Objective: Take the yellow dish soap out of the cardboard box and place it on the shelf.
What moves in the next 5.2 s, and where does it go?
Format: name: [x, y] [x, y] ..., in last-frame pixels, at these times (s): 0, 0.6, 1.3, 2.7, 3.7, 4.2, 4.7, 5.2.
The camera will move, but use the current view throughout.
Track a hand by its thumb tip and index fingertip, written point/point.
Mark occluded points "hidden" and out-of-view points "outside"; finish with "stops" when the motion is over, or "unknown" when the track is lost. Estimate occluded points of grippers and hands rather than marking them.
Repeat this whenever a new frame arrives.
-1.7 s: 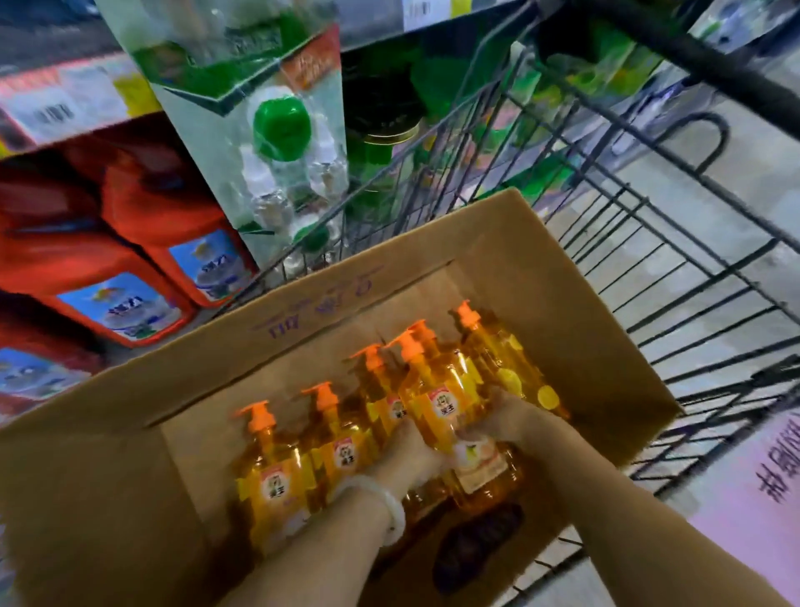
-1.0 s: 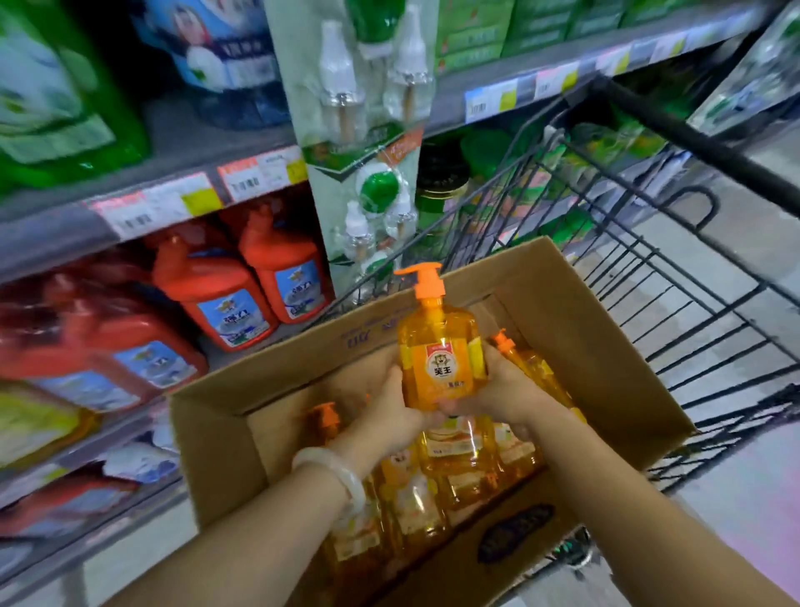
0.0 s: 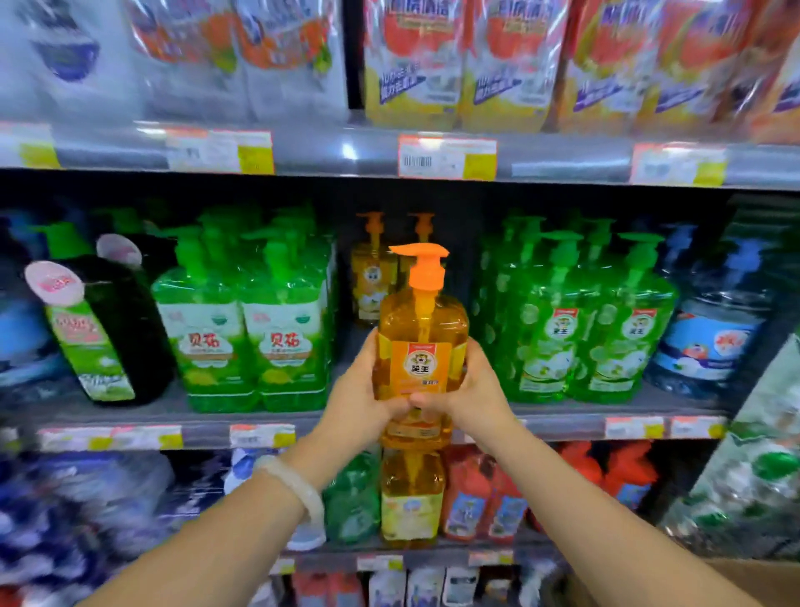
yellow dish soap pump bottle: [421, 363] [387, 310] [375, 293] stops
left hand: [415, 405]/[395, 330] [383, 333]/[355, 290] [370, 318]/[357, 290] [513, 550]/[507, 511] outside outside outside outside/[691, 575]
right hand: [408, 404]/[434, 351] [378, 333]/[396, 306] [379, 325]/[394, 287] [517, 542]/[513, 483] outside outside outside outside/[773, 579]

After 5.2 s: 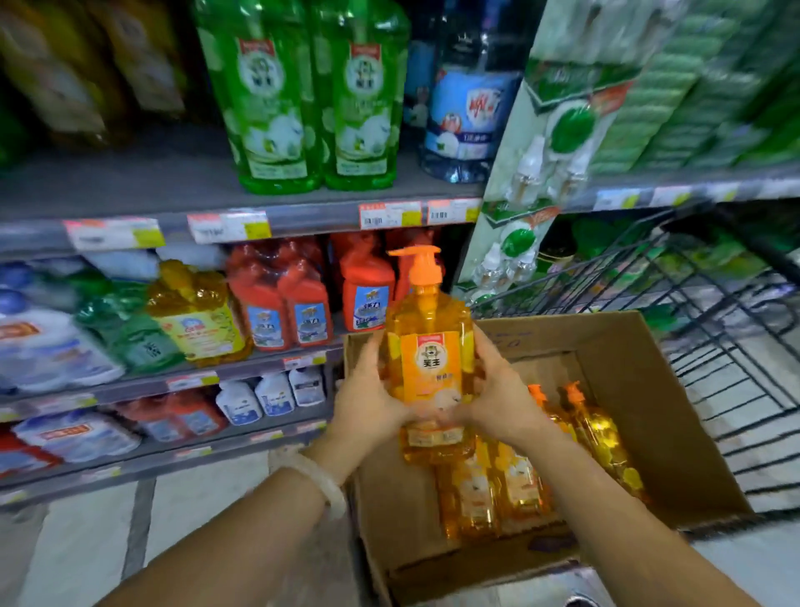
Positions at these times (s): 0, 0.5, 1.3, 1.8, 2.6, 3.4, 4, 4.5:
yellow dish soap pump bottle: [431, 369] outside [56, 49] [108, 46] [129, 44] stops
left hand: [443, 412]/[394, 330] [102, 348]/outside [118, 125]/[65, 62] [134, 110]/[109, 96] [128, 111]/[125, 123] [142, 156]/[143, 113] [322, 325]/[340, 296] [437, 437]/[433, 396]
right hand: [433, 424]/[454, 321] [105, 357]/[131, 192] [99, 128]/[117, 25] [146, 120]/[162, 68] [153, 108]/[178, 60] [154, 169]/[169, 128] [332, 337]/[361, 313] [479, 458]/[510, 435]

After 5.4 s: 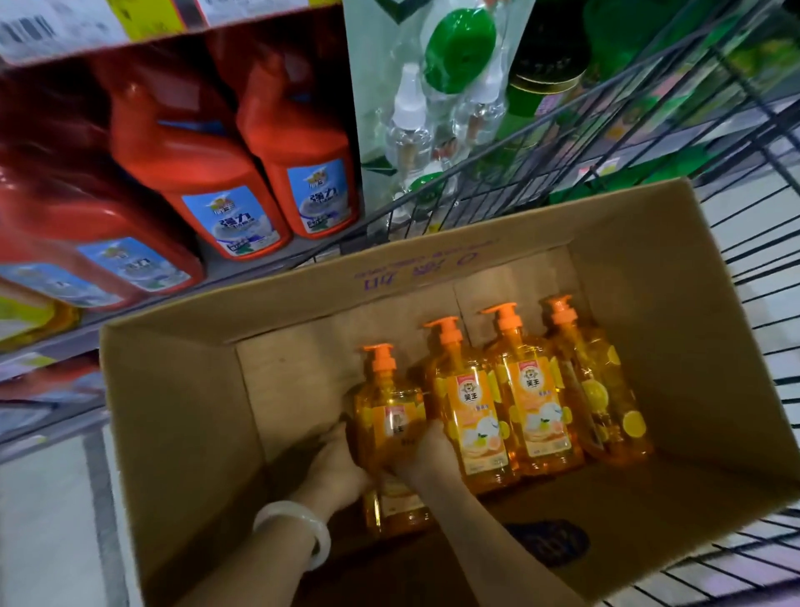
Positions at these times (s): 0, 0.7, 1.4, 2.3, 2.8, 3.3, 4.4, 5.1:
yellow dish soap pump bottle: [395, 441] [376, 446] hidden hidden hidden hidden hidden hidden
left hand: [394, 480]/[356, 420] [388, 473]/[358, 422] outside unknown
right hand: [384, 453]/[420, 424] [370, 470]/[392, 421] outside/[21, 426] unknown

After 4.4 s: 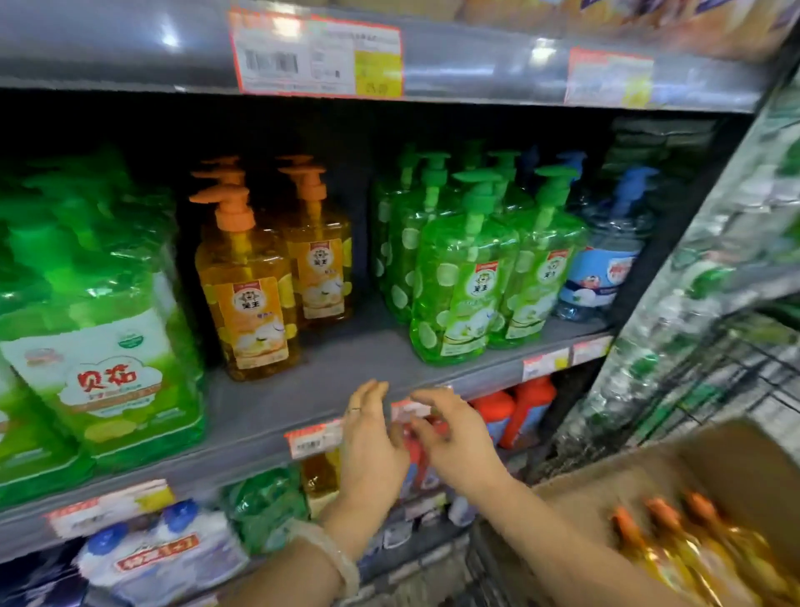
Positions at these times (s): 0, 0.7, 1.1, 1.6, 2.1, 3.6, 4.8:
yellow dish soap pump bottle: [650, 561] [650, 561] [650, 561] outside [663, 586] [356, 340] [337, 276]
left hand: [388, 425]/[384, 383] outside/[647, 563] outside/[641, 597] outside outside/[635, 572] [366, 390]/[307, 303] [315, 318]/[313, 336]
right hand: [418, 424]/[411, 400] outside/[732, 587] outside/[712, 580] outside/[679, 585] [674, 603]/[660, 563] [348, 387]/[367, 313] [329, 318]/[360, 274]

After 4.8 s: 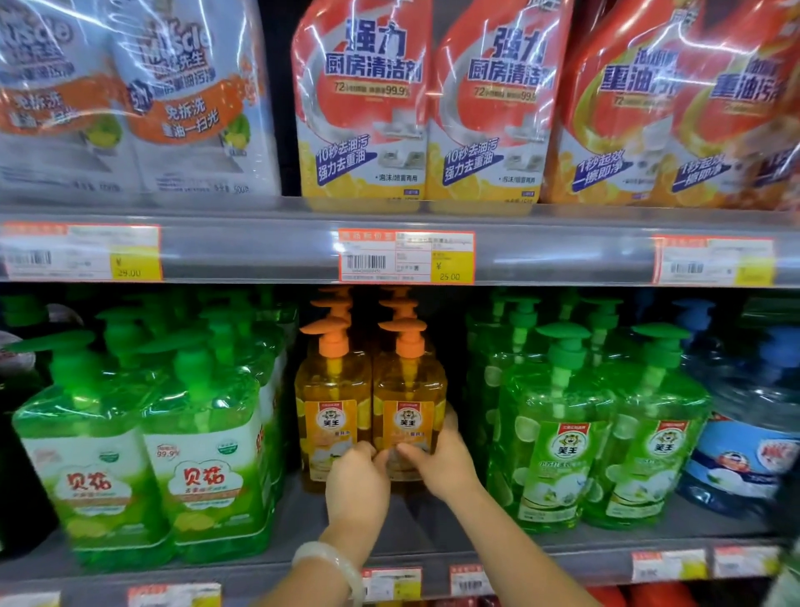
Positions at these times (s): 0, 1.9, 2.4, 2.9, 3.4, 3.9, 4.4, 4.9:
yellow dish soap pump bottle: hidden outside outside outside outside outside [365, 527] [336, 455]
left hand: [384, 443]/[379, 461] outside unknown
right hand: [398, 444]/[436, 401] outside outside outside outside outside [344, 590]/[400, 469] [317, 491]/[364, 418]

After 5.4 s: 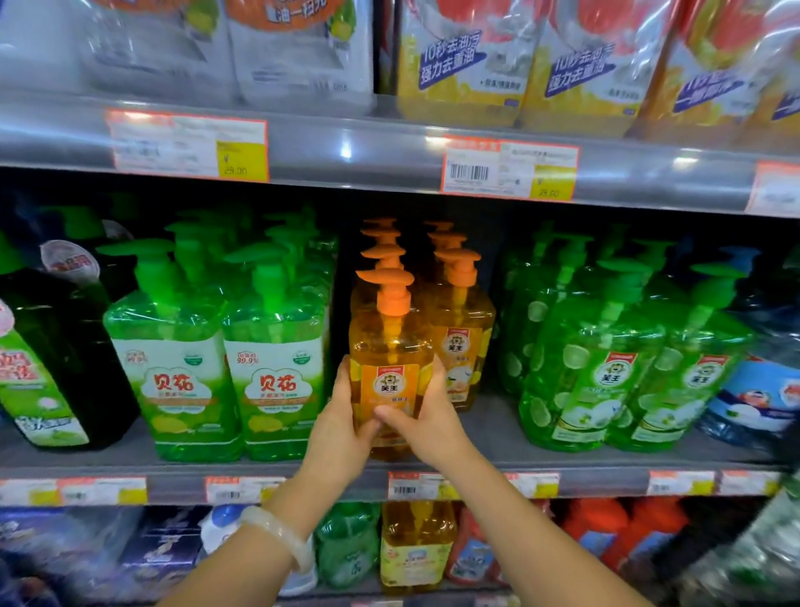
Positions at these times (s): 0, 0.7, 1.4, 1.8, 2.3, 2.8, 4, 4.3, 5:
yellow dish soap pump bottle: outside outside outside outside outside outside outside [603, 592] [474, 374]
left hand: [381, 416]/[348, 349] [400, 524]/[397, 467] outside outside outside outside outside outside [510, 434]/[465, 361]
right hand: [375, 408]/[421, 348] [411, 517]/[418, 453] outside outside outside outside outside outside [508, 437]/[526, 380]

